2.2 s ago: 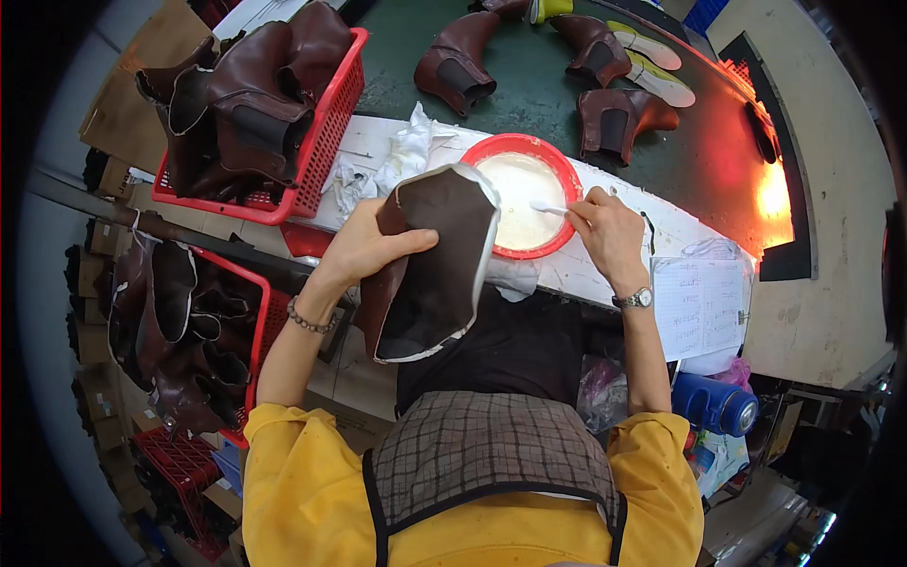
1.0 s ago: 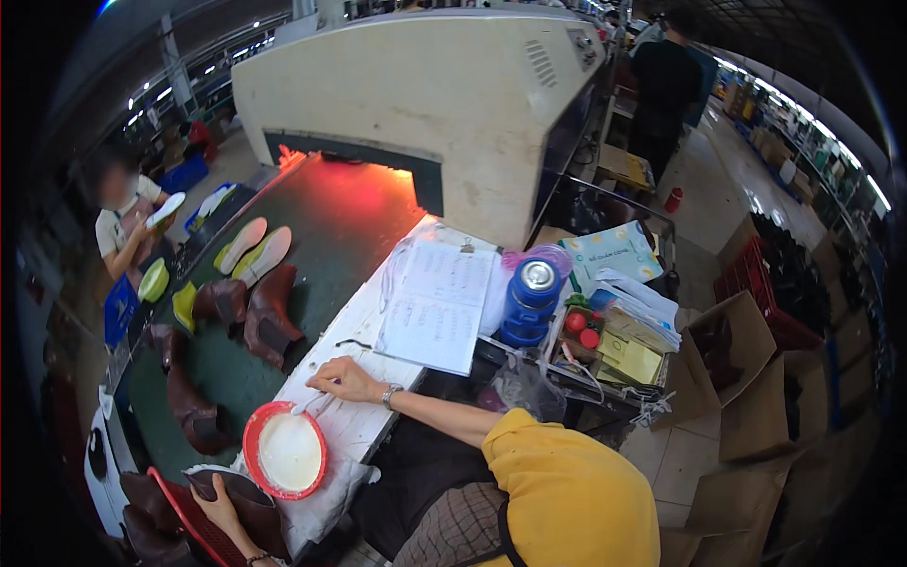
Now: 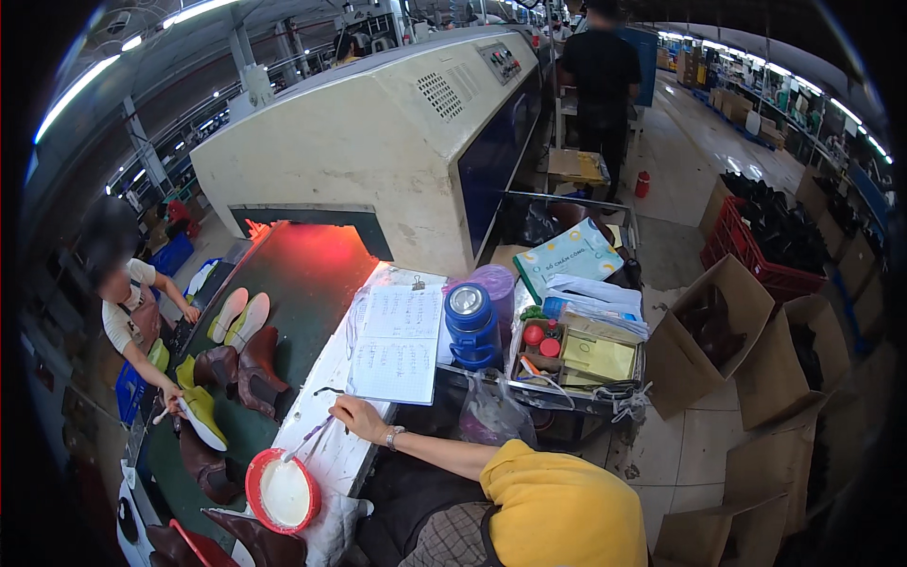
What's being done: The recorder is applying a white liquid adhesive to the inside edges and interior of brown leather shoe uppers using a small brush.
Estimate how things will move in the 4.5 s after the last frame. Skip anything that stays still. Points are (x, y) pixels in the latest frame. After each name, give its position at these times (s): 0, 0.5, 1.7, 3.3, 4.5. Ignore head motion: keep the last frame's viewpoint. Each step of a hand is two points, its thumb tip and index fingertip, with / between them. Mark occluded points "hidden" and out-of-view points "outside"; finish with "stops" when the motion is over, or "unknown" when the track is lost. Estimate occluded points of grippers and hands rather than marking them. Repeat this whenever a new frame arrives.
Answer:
small white and purple glue brush: (308, 438) (313, 438) (313, 438) (288, 473) (258, 470)
brown leather boot upper: (259, 540) (259, 540) (259, 540) (256, 541) (203, 501)
left hand: (305, 537)/(322, 542) outside (433, 561)/(438, 555) outside/(244, 552) (252, 527)/(199, 532)
right hand: (329, 413)/(340, 414) (424, 436)/(432, 433) (433, 432)/(437, 433) (293, 460)/(290, 456) (266, 462)/(253, 454)

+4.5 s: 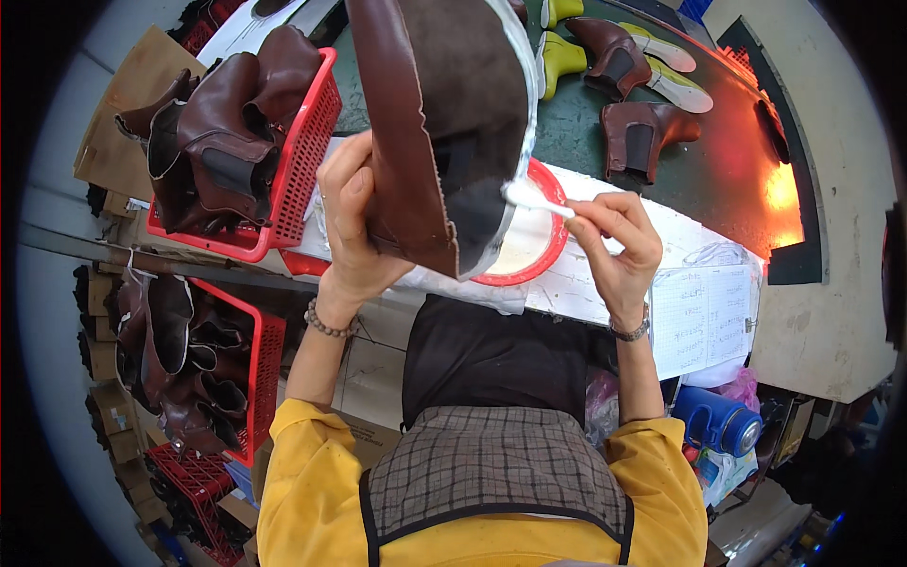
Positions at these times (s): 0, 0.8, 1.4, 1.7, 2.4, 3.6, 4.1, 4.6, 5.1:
small white and purple glue brush: (547, 206) (541, 192) (516, 183) (458, 192) (604, 173) (606, 170) (627, 166) (551, 215) (556, 226)
brown leather boot upper: (446, 135) (380, 242) (434, 266) (480, 305) (388, 79) (401, 69) stops
brown leather boot upper: (167, 320) (167, 320) (167, 320) (167, 320) (167, 320) (167, 320) (134, 335) (369, 207) (362, 211)
left hand: (433, 216)/(367, 162) (304, 317)/(328, 244) (318, 312)/(386, 258) (384, 308)/(471, 273) (336, 104)/(385, 85) (160, 252)/(129, 247) (107, 362)/(99, 349) (334, 224)/(323, 189) (358, 200)/(355, 163)
right hand: (570, 223)/(577, 201) (562, 204)/(562, 189) (549, 190)/(548, 171) (507, 184)/(500, 164) (601, 194)/(596, 191) (604, 186)/(601, 185) (623, 195)/(617, 189) (564, 218)/(570, 215) (571, 240)/(579, 227)

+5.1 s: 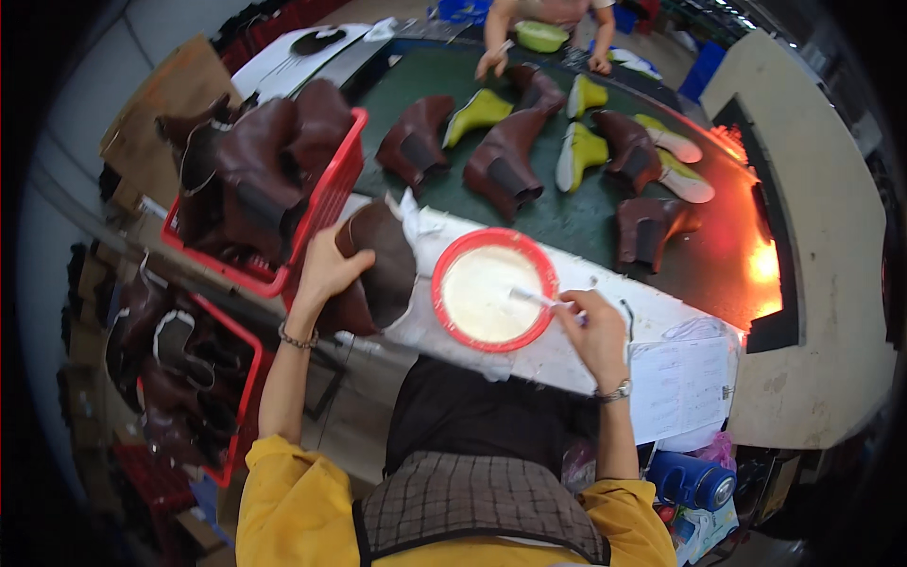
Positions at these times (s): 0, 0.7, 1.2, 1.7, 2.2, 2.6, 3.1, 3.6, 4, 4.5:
small white and purple glue brush: (543, 301) (517, 279) (550, 248) (516, 222) (537, 297) (534, 288) (519, 261) (524, 292) (502, 319) (536, 271)
brown leather boot upper: (371, 269) (404, 311) (400, 304) (403, 316) (389, 265) (385, 267) (430, 296) (427, 241) (458, 224) (385, 292)
left hand: (368, 259)/(369, 225) (389, 282)/(392, 246) (387, 279)/(390, 252) (393, 293)/(396, 273) (395, 328)/(356, 242) (374, 325)/(350, 251) (386, 379)/(351, 286) (419, 337)/(331, 270) (427, 295)/(414, 242) (316, 362)/(321, 267)
right hand: (555, 313)/(563, 302) (535, 291)/(539, 275) (549, 280)/(552, 261) (500, 276)/(521, 228) (553, 299)/(557, 296) (551, 296)/(554, 290) (535, 275)/(536, 266) (539, 303)/(546, 288) (525, 328)/(528, 315) (551, 279)/(554, 273)

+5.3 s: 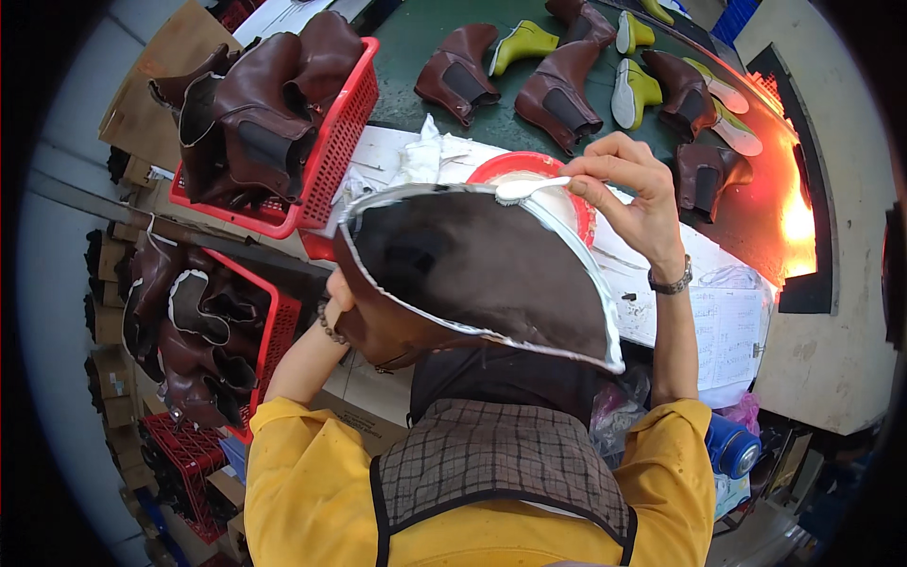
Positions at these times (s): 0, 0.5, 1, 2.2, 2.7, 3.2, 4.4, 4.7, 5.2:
small white and purple glue brush: (541, 184) (579, 124) (639, 200) (619, 174) (627, 183) (682, 141) (632, 218) (578, 225) (570, 210)
brown leather boot upper: (468, 276) (455, 234) outside (511, 20) stops
brown leather boot upper: (264, 116) (264, 116) (264, 116) hidden hidden (527, 184) (431, 279) (452, 271) (459, 252)
left hand: (357, 281)/(439, 246) (365, 265)/(450, 235) (471, 9)/outside unknown
right hand: (572, 189)/(570, 170) (596, 147)/(590, 135) (632, 221)/(628, 218) (613, 190)/(614, 188) (613, 195)/(619, 193) (670, 154)/(646, 172) (631, 236)/(641, 227) (594, 232)/(599, 221) (590, 227)/(591, 211)

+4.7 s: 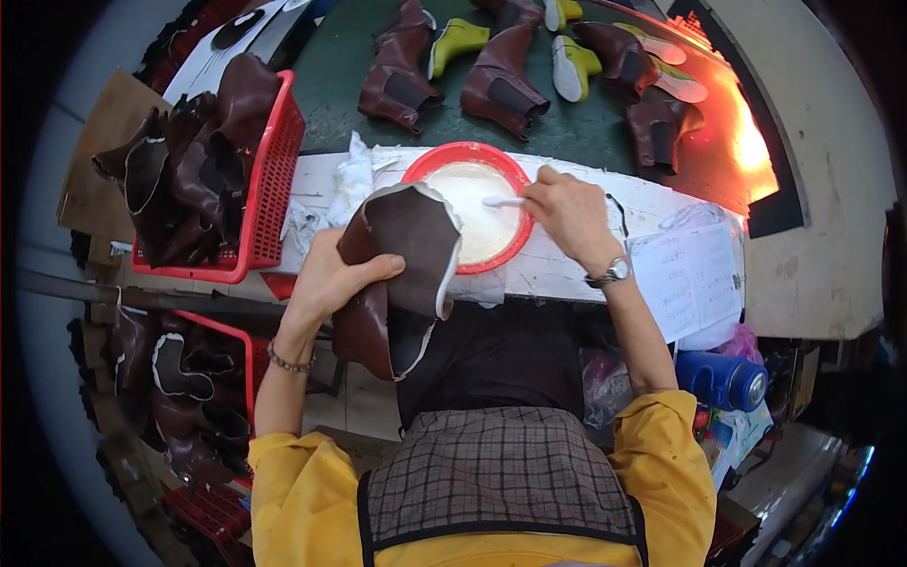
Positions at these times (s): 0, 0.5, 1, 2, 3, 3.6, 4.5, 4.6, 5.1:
small white and purple glue brush: (510, 201) (489, 186) (501, 202) (452, 142) (475, 196) (460, 271) (486, 194) (479, 189) (415, 187)
brown leather boot upper: (397, 276) (394, 254) (326, 200) (366, 219) (360, 160) (285, 165) (345, 254) (370, 263) (432, 309)
left hand: (393, 260)/(387, 250) (388, 233)/(388, 219) (342, 202)/(300, 167) (378, 352)/(308, 230) (365, 251)/(351, 208) (356, 227)/(313, 190) (269, 273)/(319, 207) (278, 271)/(332, 207) (301, 292)/(376, 232)
right hand: (528, 203)/(530, 191) (513, 197)/(509, 181) (523, 200)/(524, 197) (481, 157)/(475, 140) (497, 204)/(495, 182) (486, 274)/(482, 250) (505, 197)/(498, 182) (502, 196)/(495, 180) (454, 173)/(444, 157)

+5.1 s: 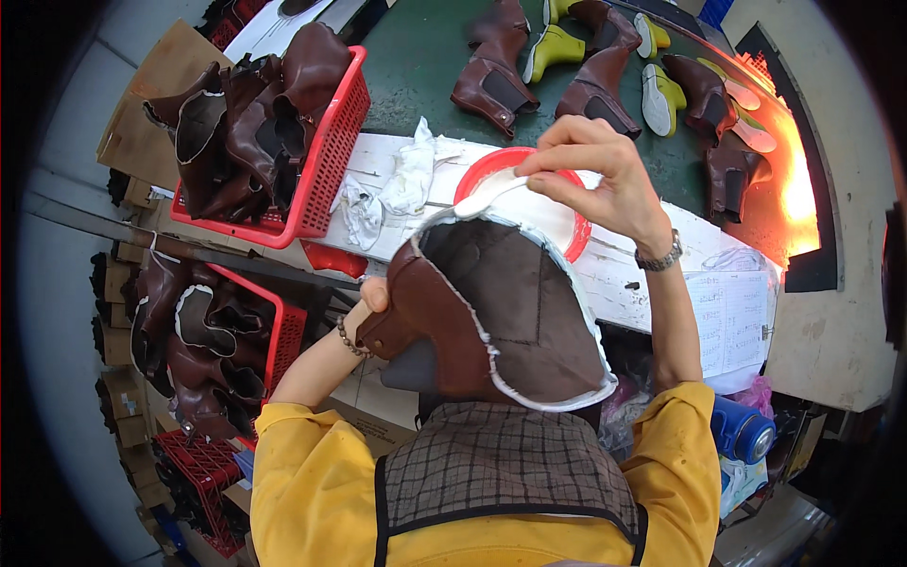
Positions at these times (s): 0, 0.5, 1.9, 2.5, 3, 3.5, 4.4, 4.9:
small white and purple glue brush: (499, 190) (639, 166) (632, 169) (641, 164) (644, 163) (574, 215) (542, 181) (560, 200)
brown leather boot upper: (489, 312) (426, 112) (400, 69) (412, 74) stops
brown leather boot upper: (163, 286) (163, 286) (163, 286) (163, 286) (102, 287) (392, 220) (437, 260) (417, 190)
left hand: (361, 273)/(445, 224) (325, 148)/(396, 115) (383, 91)/(378, 94) (171, 235)/(151, 220) (109, 332)/(98, 316) (355, 211)/(356, 188) (427, 230)/(430, 221) (414, 172)/(407, 149)
right hand: (540, 184)/(533, 166) (636, 164)/(625, 164) (629, 184)/(622, 188) (638, 179)/(629, 188) (639, 184)/(627, 184) (590, 218)/(595, 212) (575, 193)/(573, 174) (582, 220)/(583, 207)

